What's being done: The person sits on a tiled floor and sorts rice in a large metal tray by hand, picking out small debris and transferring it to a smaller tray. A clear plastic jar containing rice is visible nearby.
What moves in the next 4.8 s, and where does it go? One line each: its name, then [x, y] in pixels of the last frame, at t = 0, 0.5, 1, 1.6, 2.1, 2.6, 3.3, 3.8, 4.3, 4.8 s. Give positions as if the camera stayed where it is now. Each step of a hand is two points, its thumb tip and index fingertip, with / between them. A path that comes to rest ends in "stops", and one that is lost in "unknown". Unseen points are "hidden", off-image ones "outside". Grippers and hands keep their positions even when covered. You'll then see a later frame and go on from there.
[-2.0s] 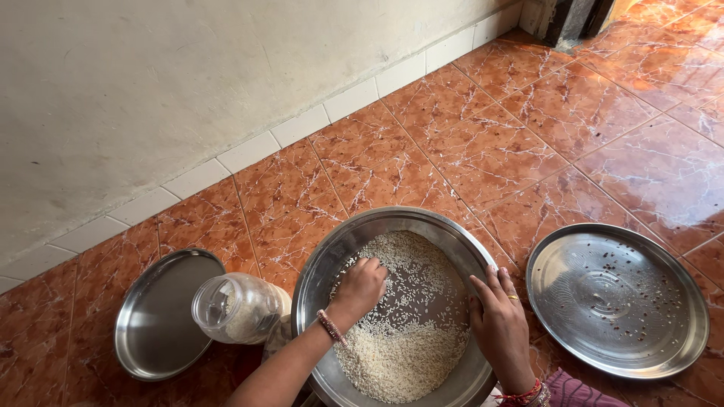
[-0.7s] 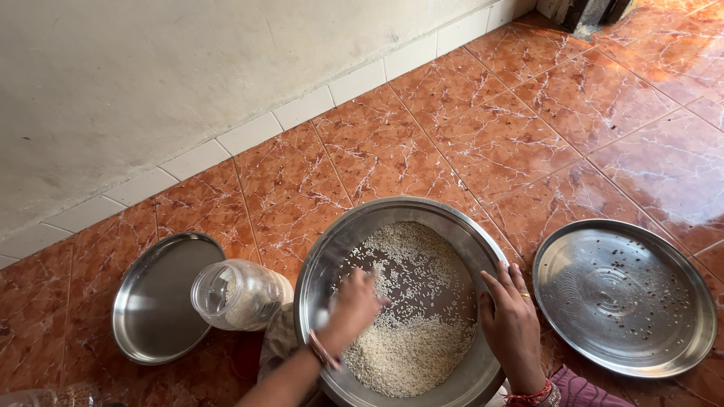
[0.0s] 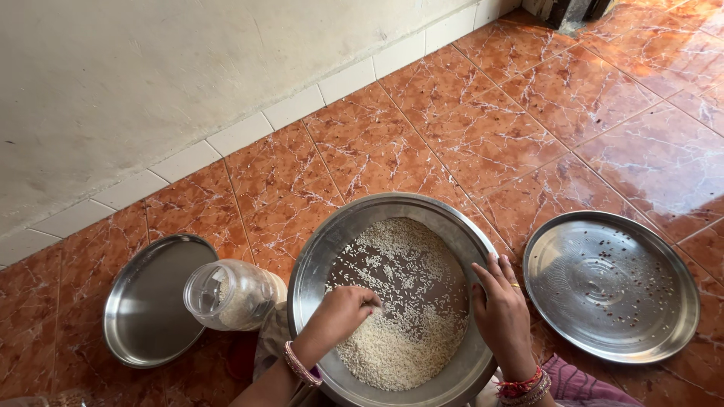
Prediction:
left hand: [367, 308]/[373, 304] [381, 281]/[378, 279] [385, 286]/[382, 280] [392, 275]/[392, 274] [415, 282]/[412, 280] [378, 214]/[374, 197] [426, 251]/[439, 254] [431, 314]/[433, 287] [376, 291]/[383, 286] [363, 268]/[357, 260]

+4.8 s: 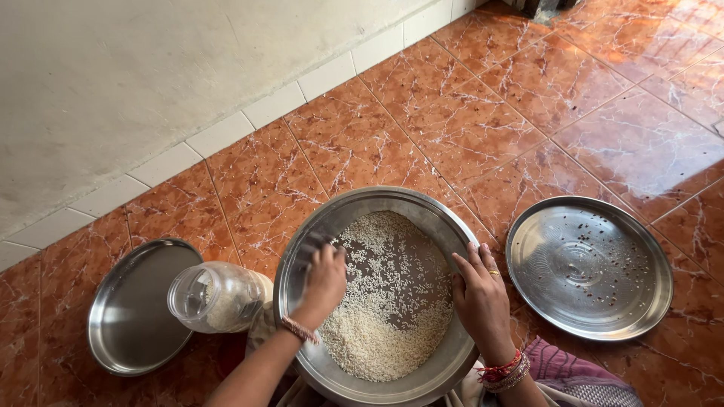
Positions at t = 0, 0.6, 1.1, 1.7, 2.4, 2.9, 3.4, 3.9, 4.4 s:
left hand: [347, 262]/[341, 255] [373, 256]/[375, 260] [423, 266]/[428, 263] [370, 244]/[371, 235] [344, 230]/[345, 222] [340, 235]/[356, 226] [358, 239]/[361, 231] [359, 287]/[363, 282] [359, 265]/[363, 262]

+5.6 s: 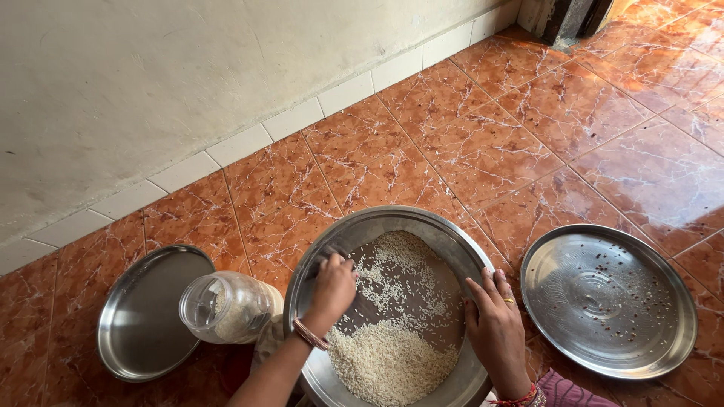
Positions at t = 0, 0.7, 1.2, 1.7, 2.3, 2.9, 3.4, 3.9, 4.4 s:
left hand: [360, 271]/[353, 260] [361, 253]/[371, 252] [362, 249]/[372, 249] [371, 253]/[368, 251] [373, 253]/[372, 251] [345, 223]/[343, 212] [377, 276]/[375, 284] [421, 295]/[427, 290] [359, 321]/[368, 320]

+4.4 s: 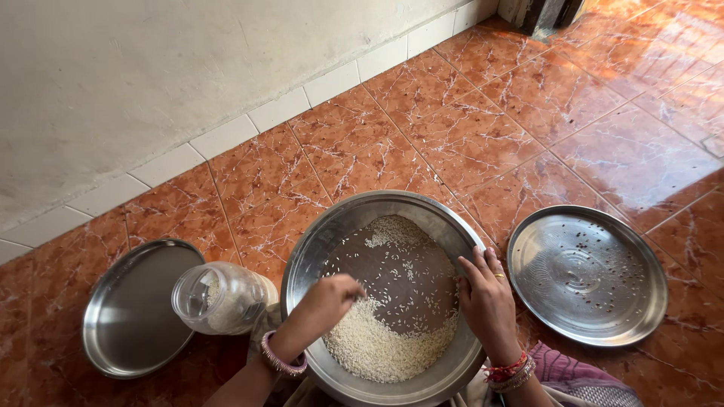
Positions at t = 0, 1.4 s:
large round steel tray with rice: [386, 296] [371, 297]
left hand: [357, 301]/[365, 299] [294, 222]/[297, 214]
right hand: [464, 277]/[464, 257] [448, 267]/[448, 259]

